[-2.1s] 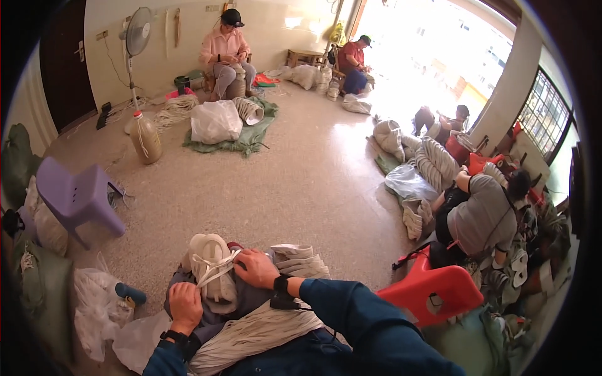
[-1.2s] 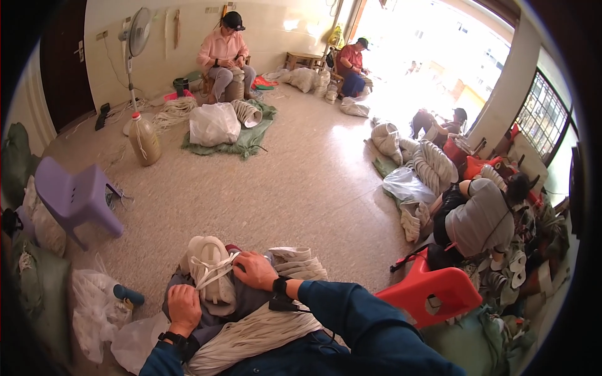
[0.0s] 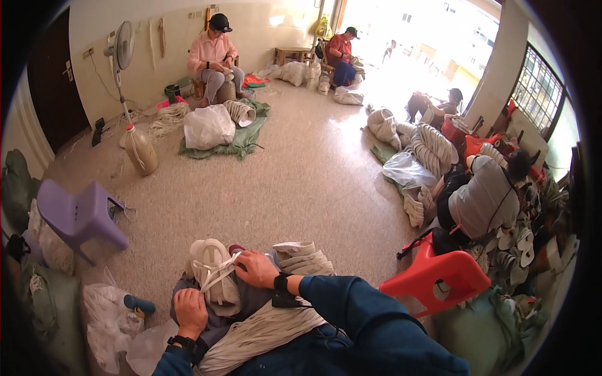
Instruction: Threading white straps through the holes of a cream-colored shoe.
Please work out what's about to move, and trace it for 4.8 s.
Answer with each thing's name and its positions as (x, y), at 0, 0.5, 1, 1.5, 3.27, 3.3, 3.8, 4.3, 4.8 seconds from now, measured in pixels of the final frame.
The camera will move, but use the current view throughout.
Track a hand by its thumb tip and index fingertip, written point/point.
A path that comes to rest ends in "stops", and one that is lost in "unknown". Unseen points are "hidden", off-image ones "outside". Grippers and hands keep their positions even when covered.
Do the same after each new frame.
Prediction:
white flat shoelace: (217, 273) (217, 274) (216, 273) (216, 278) (219, 287) (220, 287) (216, 281) (218, 312) (257, 300)
left hand: (201, 295)/(199, 295) (203, 296)/(200, 295) (202, 295)/(199, 295) (202, 297)/(201, 296) (232, 303)/(232, 308) (232, 303)/(232, 308) (234, 302)/(233, 305) (257, 335)/(256, 335) (251, 313)/(248, 316)
right hand: (238, 268)/(239, 264) (239, 268)/(240, 265) (238, 269)/(239, 265) (236, 272)/(237, 269) (213, 263)/(211, 261) (212, 262)/(210, 260) (217, 257)/(222, 256) (221, 256)/(222, 259) (274, 281)/(275, 289)

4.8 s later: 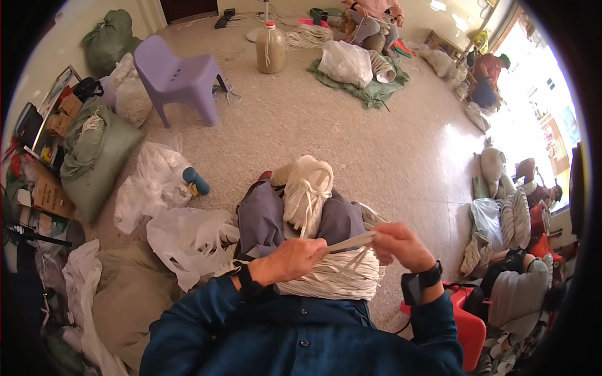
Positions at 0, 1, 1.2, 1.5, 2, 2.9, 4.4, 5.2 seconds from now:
white flat shoelace: (342, 245) (307, 237) (307, 237) (307, 236) (305, 235) (301, 237) (284, 225) (278, 219)
left hand: (327, 254)/(320, 254) (322, 296)/(313, 301) (324, 292)/(316, 297) (325, 290)/(317, 293) (321, 287)/(314, 291) (316, 297)/(309, 292) (274, 215)/(273, 212) (269, 198)/(266, 200)
right hand: (373, 238)/(366, 244) (328, 190)/(323, 188) (322, 188)/(322, 187) (314, 188)/(316, 186) (317, 168)/(321, 168) (324, 221)/(330, 205) (333, 206)/(334, 198) (335, 202)/(333, 199)

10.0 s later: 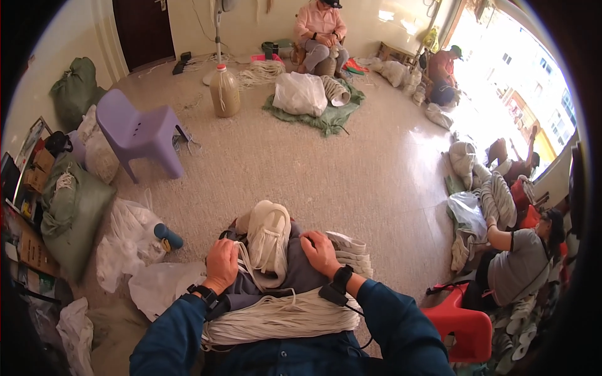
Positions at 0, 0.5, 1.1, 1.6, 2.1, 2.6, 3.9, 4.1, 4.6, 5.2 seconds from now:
white flat shoelace: (250, 269) (250, 268) (251, 268) (249, 268) (248, 268) (248, 269) (244, 265) (244, 267) (240, 262) (239, 261)

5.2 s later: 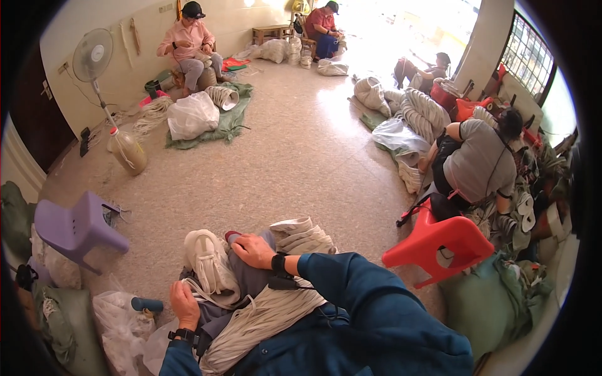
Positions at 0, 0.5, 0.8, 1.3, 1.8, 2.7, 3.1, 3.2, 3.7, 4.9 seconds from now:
white flat shoelace: (201, 294) (204, 294) (204, 295) (204, 295) (204, 298) (226, 297) (219, 281) (220, 280) (217, 268) (218, 269)
left hand: (186, 283)/(186, 288) (186, 283)/(186, 287) (186, 283)/(186, 288) (186, 283)/(186, 288) (180, 294)/(192, 300) (240, 322)/(253, 329) (207, 276)/(200, 268) (207, 270)/(202, 263) (220, 270)/(213, 269) (209, 265)/(209, 271)
right hand: (236, 245)/(236, 246) (237, 244)/(239, 246) (237, 243)/(239, 246) (236, 243)/(238, 246) (248, 251)/(246, 249) (212, 269)/(209, 275) (222, 273)/(221, 273) (222, 275)/(221, 274) (225, 275)/(225, 279) (226, 277)/(228, 285)

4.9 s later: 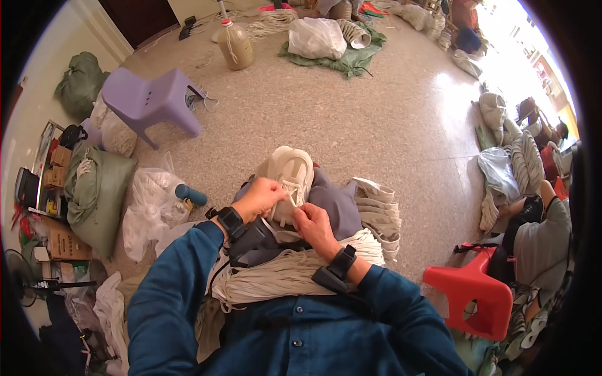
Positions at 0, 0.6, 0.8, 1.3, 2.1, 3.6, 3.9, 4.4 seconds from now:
left hand: (285, 189)/(282, 195) (277, 192)/(270, 201) (281, 189)/(274, 195) (273, 190)/(267, 195) (193, 224)/(193, 228) (269, 187)/(270, 188) (277, 182)/(276, 180) (282, 186)/(278, 185)
right hand: (296, 210)/(293, 218) (297, 211)/(293, 220) (295, 209)/(293, 218) (319, 215)/(315, 225) (469, 201)/(464, 214) (308, 220)/(304, 218) (306, 222)/(301, 220) (315, 213)/(310, 212)

